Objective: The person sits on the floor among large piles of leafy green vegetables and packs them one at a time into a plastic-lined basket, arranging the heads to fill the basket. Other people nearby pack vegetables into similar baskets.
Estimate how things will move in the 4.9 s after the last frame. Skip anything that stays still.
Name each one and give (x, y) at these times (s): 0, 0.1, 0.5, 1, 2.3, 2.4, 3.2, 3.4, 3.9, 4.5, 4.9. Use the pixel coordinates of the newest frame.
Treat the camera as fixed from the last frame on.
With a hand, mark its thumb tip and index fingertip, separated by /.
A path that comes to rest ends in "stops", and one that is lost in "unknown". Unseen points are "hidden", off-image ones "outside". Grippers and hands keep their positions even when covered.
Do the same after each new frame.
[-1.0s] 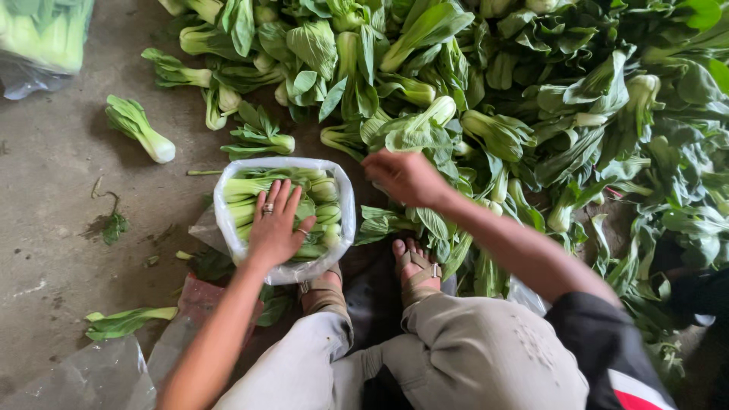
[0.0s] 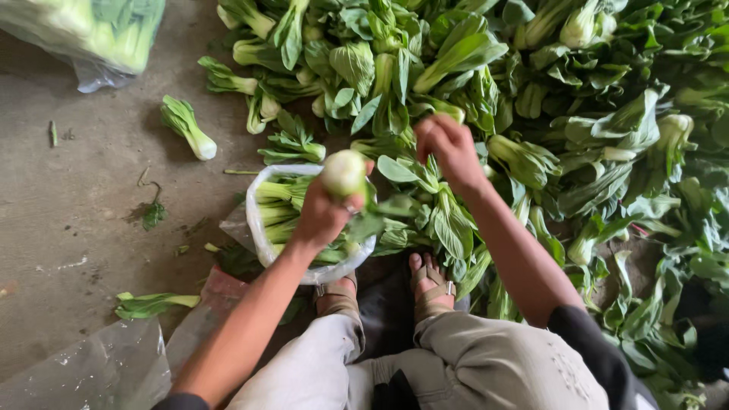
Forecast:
large bok choy with white base: (351, 186) (342, 210) (349, 258) (351, 244) (346, 230) (347, 232) (355, 229) (352, 230) (314, 223) (340, 237) (354, 239)
small bok choy: (450, 222) (450, 222) (450, 222) (439, 227) (368, 221) (370, 223) (377, 225) (374, 232) (329, 221) (356, 248) (372, 251)
pale green bok choy: hidden hidden hidden (421, 159) (421, 159) (421, 159) (421, 159) (421, 159) (421, 159) (413, 164) (365, 204)
leafy dark green bok choy: hidden (463, 156) (489, 122) (511, 136) (511, 136) (511, 136) (511, 136) (511, 136) (511, 136) hidden hidden
left hand: (365, 194)/(370, 163) (340, 211)/(337, 182) (370, 248)/(370, 243) (370, 250)/(351, 210) (385, 245)/(369, 210) (388, 251)/(367, 215) (380, 250)/(344, 202) (397, 260)/(334, 209) (348, 222)/(331, 207) (374, 264)/(354, 207) (389, 269)/(345, 186)
right hand: (415, 133)/(411, 135) (399, 179)/(407, 146) (475, 138)/(479, 126) (418, 204)/(422, 195) (383, 238)/(390, 226) (386, 239)/(395, 226) (380, 244)/(391, 211) (375, 254)/(384, 216) (369, 242)/(353, 200) (412, 174)/(417, 158) (360, 232)/(375, 194)

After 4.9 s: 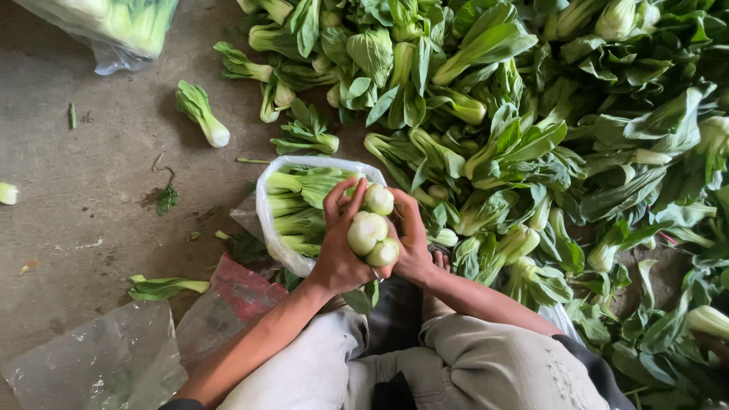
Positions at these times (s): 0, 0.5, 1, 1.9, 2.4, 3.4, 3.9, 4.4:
large bok choy with white base: (366, 235) (363, 229) (332, 216) (355, 225) (389, 222) (310, 212) (319, 216) (313, 217)
small bok choy: (383, 253) (382, 247) (352, 225) (373, 245) (402, 246) (328, 233) (334, 239) (330, 241)
pale green bok choy: (378, 200) (363, 200) (332, 194) (357, 194) (387, 192) (310, 185) (324, 187) (318, 188)
pale green bok choy: (439, 154) (439, 154) (439, 154) (379, 181) (383, 172) (321, 168) (334, 174) (330, 173)
left hand: (400, 268)/(358, 181) (402, 259)/(348, 178) (369, 227)/(335, 191) (392, 251)/(347, 170) (421, 262)/(354, 170) (348, 234)/(333, 182) (355, 243)/(340, 186) (353, 244)/(335, 186)
right hand: (372, 228)/(389, 190) (380, 222)/(362, 192) (390, 187)/(413, 146) (377, 200)/(389, 171) (397, 237)/(385, 177) (438, 164)/(438, 159) (375, 163)/(368, 136) (421, 177)/(433, 152)

